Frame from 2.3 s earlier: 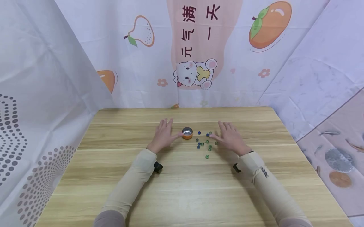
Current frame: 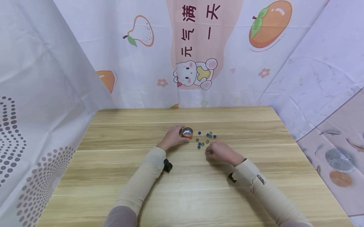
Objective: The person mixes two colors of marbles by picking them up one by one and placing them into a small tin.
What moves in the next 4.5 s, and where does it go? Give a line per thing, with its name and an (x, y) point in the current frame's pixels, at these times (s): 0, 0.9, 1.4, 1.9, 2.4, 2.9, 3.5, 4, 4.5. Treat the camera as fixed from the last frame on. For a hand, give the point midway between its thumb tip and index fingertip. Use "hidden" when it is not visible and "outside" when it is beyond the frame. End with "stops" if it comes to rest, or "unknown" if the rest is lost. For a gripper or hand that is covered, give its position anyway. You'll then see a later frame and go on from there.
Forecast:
green glass marble: hidden hidden (207, 156) (207, 149) (205, 141) (199, 134) (193, 132) hidden hidden
right hand: (205, 158) (205, 158) (205, 158) (206, 150) (204, 142) (198, 134) (192, 132) stops

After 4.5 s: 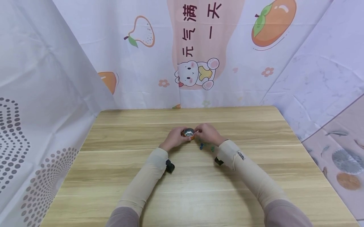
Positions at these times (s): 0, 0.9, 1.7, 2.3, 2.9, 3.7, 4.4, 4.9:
right hand: (193, 134) (200, 137) (198, 142) (197, 143) (197, 143) (197, 141) (195, 135) (193, 134)

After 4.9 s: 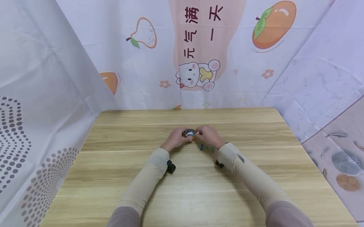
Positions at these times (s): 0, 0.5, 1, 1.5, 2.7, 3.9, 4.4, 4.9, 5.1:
blue glass marble: hidden hidden hidden hidden (210, 137) (211, 137) (210, 136) (206, 133) (203, 131)
right hand: (194, 135) (194, 135) (197, 134) (199, 134) (206, 133) (209, 138) (209, 138) (205, 133) (203, 132)

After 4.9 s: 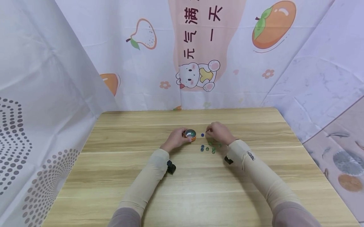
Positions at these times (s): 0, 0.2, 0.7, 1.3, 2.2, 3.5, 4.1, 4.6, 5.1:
blue glass marble: (206, 133) (204, 132) (198, 132) hidden hidden hidden hidden hidden hidden
right hand: (205, 133) (203, 132) (197, 132) (193, 134) (202, 129) (211, 132) (213, 136) (212, 136) (206, 134)

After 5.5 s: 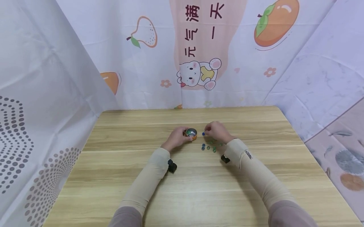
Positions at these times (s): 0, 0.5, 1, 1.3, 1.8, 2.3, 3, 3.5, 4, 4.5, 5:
green glass marble: (205, 133) (201, 132) (199, 132) (197, 131) hidden hidden hidden hidden hidden hidden hidden
right hand: (204, 133) (201, 132) (198, 131) (196, 132) (194, 133) (194, 134) (196, 132) (204, 130) (209, 133) (215, 135) (217, 139)

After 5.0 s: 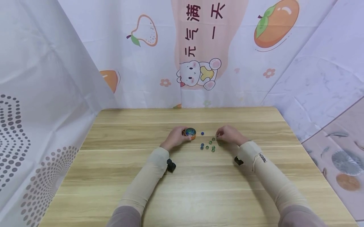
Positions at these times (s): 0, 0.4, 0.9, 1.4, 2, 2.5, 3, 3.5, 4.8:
blue glass marble: (217, 137) (217, 137) (217, 137) (215, 135) (211, 132) (206, 130) (200, 130) (195, 132) (191, 134)
right hand: (216, 139) (216, 139) (216, 138) (214, 137) (210, 133) (205, 130) (199, 131) (194, 133) (202, 130)

